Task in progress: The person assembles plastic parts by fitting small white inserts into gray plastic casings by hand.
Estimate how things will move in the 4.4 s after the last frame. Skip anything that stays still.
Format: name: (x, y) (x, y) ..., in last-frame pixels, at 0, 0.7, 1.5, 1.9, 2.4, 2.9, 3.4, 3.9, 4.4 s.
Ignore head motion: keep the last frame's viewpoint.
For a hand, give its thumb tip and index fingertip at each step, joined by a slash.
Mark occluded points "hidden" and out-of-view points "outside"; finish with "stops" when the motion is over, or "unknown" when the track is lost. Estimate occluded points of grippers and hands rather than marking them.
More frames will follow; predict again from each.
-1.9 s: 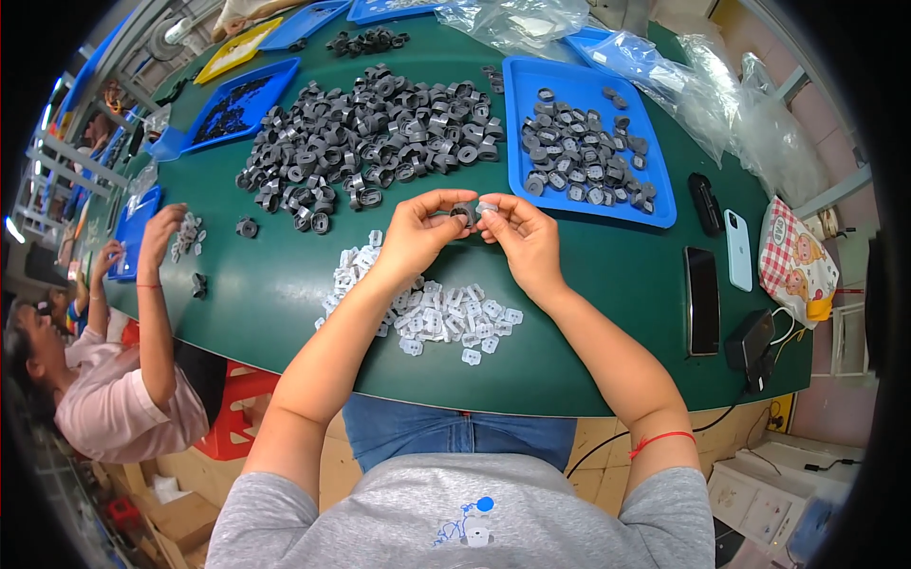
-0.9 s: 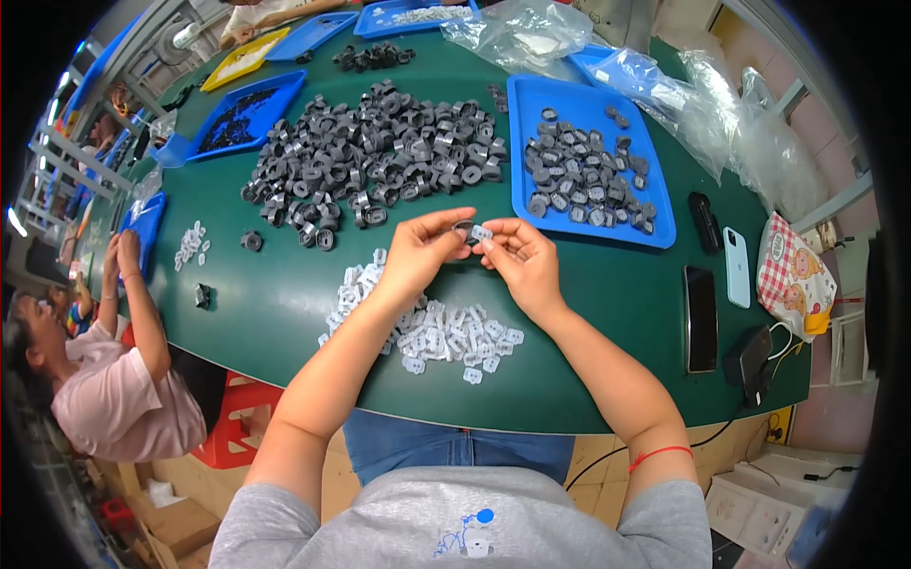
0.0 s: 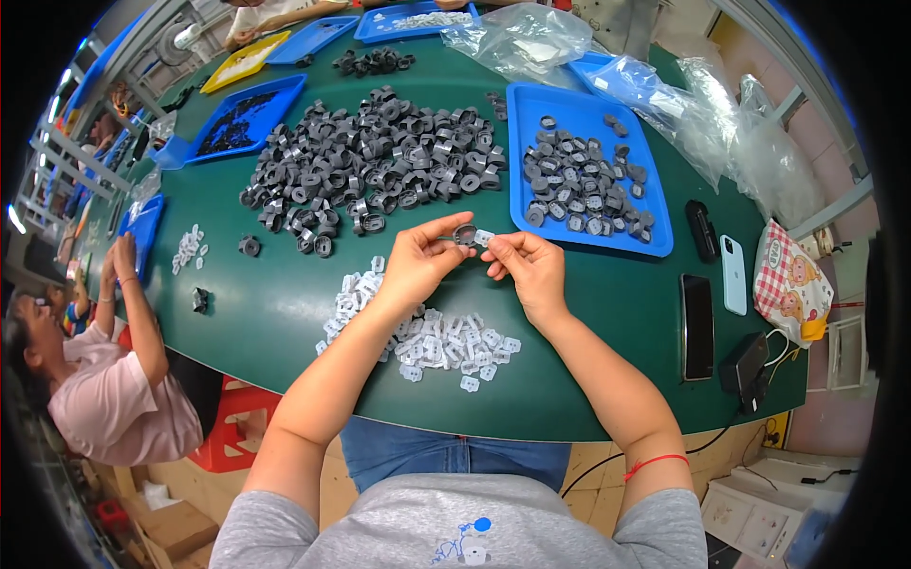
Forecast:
gray plastic casing: (465, 235) (472, 240) (473, 245) (473, 246) (477, 246) (480, 247) (480, 242) (481, 239) (482, 249)
left hand: (463, 251)/(468, 220) (468, 255)/(475, 224) (473, 256)/(478, 230) (470, 254)/(474, 226) (474, 256)/(477, 234) (472, 257)/(478, 232) (475, 249)/(480, 229) (474, 249)/(470, 215) (471, 256)/(485, 232)

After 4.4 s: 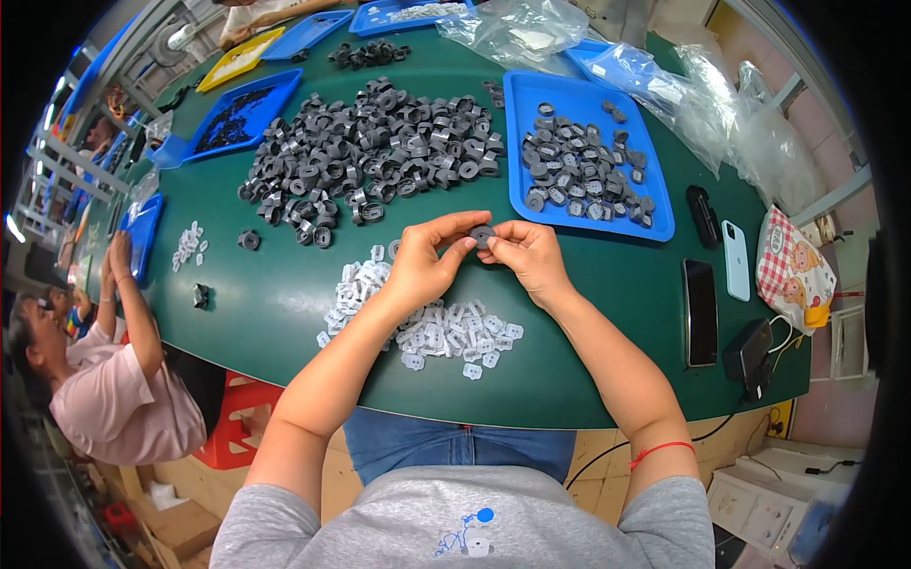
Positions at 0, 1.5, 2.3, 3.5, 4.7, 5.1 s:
gray plastic casing: hidden hidden (425, 199) (459, 220) (468, 227) (475, 229)
small white insert: hidden hidden (468, 241) (484, 228) stops
left hand: (470, 243)/(484, 219) (403, 199)/(415, 180) (430, 213)/(427, 177) (462, 237)/(471, 206) (464, 240)/(472, 212) (469, 243)/(476, 214)
right hand: (489, 239)/(484, 239) (447, 309)/(443, 297) (472, 242)/(468, 230) (492, 233)/(484, 220) (489, 230)/(489, 227) (484, 234)/(487, 233)

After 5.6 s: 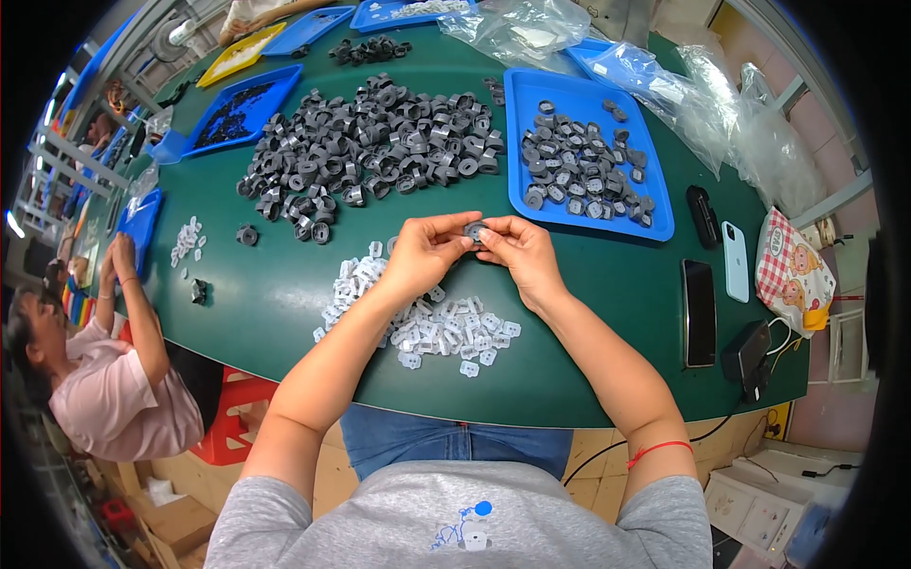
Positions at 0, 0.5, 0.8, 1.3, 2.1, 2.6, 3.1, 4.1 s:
left hand: (470, 241)/(480, 217) (468, 240)/(472, 218) (472, 240)/(477, 219) (466, 236)/(474, 212) (453, 241)/(475, 225) (473, 240)/(475, 204) (457, 248)/(481, 210) (443, 211)/(450, 196)
right hand: (483, 232)/(480, 228) (481, 231)/(478, 225) (481, 235)/(478, 232) (484, 235)/(476, 229) (486, 233)/(476, 212) (490, 230)/(480, 213) (489, 230)/(485, 213) (483, 304)/(478, 289)

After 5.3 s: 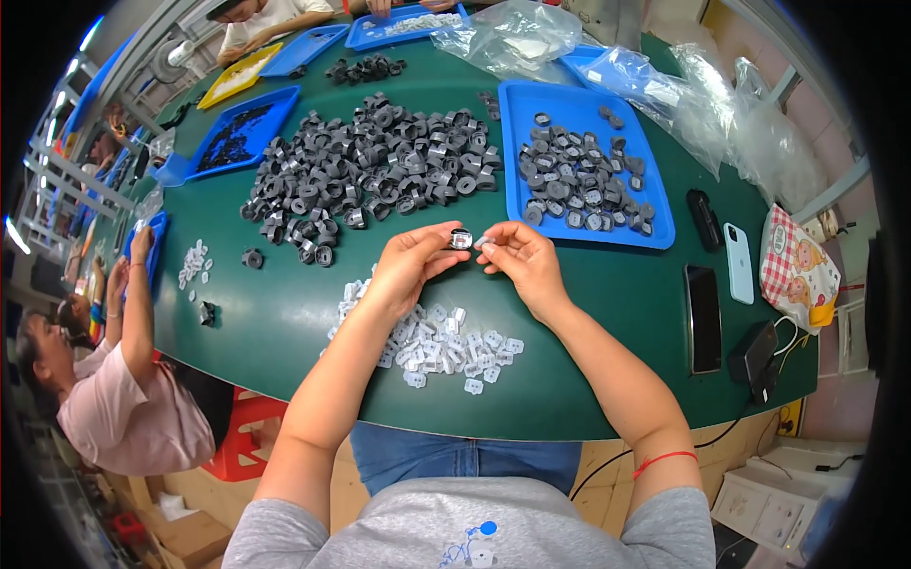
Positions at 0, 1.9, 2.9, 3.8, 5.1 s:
left hand: (443, 234)/(454, 227) (453, 239)/(457, 222) (466, 250)/(469, 229) (473, 256)/(472, 232) (467, 253)/(467, 238)

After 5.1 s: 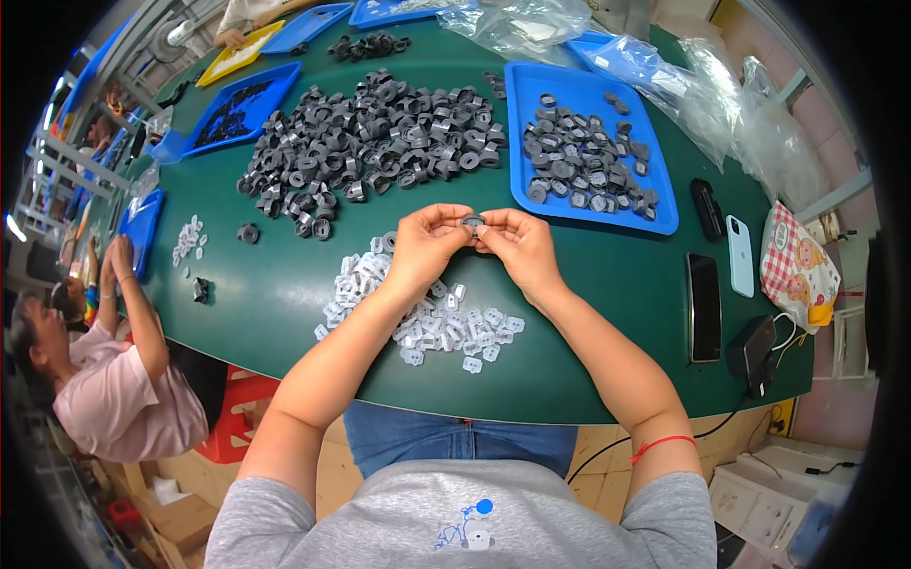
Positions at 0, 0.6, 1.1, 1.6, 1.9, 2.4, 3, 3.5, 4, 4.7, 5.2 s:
gray plastic casing: (390, 240) (390, 240) (390, 240) (390, 240) (390, 240) (390, 240) (397, 234) (403, 228) (470, 223) (473, 224) (466, 211)
small white insert: hidden hidden hidden hidden hidden hidden hidden hidden (469, 221) (493, 213) (496, 212)
left hand: (468, 229)/(468, 214) (464, 226)/(470, 213) (469, 229)/(475, 214) (466, 223)/(472, 208) (461, 230)/(467, 211) (474, 234)/(477, 213) (419, 222)/(409, 193) (413, 235)/(400, 222) (450, 212)/(452, 212) (459, 233)/(469, 214) (466, 224)/(466, 191)
right hand: (481, 228)/(477, 223) (481, 227)/(476, 222) (483, 233)/(478, 224) (491, 218)/(481, 214) (489, 220)/(480, 213) (491, 227)/(484, 213) (542, 184)/(557, 158) (469, 290)/(457, 277) (470, 230)/(468, 226) (492, 223)/(490, 200) (495, 217)/(492, 201)

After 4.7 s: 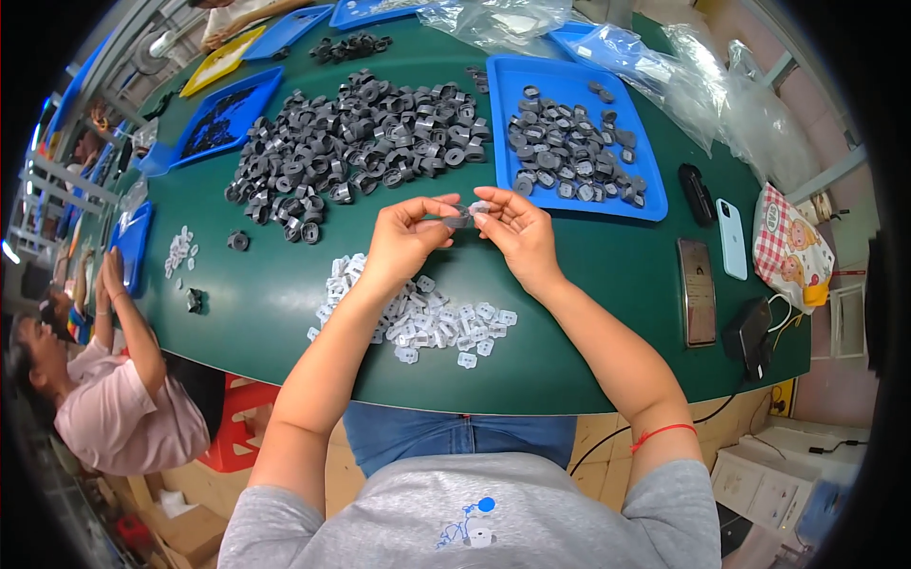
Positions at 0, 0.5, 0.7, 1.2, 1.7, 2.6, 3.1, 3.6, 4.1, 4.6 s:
small white insert: (480, 208) (483, 206) (484, 205) (478, 208) (477, 214) (476, 203) (466, 219) stops
left hand: (447, 229)/(456, 209) (454, 220)/(452, 187) (456, 223)/(452, 184) (457, 231)/(447, 205) (459, 232)/(454, 208) (458, 231)/(456, 199) (460, 239)/(464, 204) stops
right hand: (480, 217)/(477, 195) (482, 211)/(478, 196) (484, 211)/(480, 193) (479, 218)/(476, 200) (482, 217)/(474, 208) (483, 210)/(479, 197) (473, 222)/(475, 222) (475, 221)/(479, 227) (475, 218)/(475, 211) (469, 222)/(472, 218)

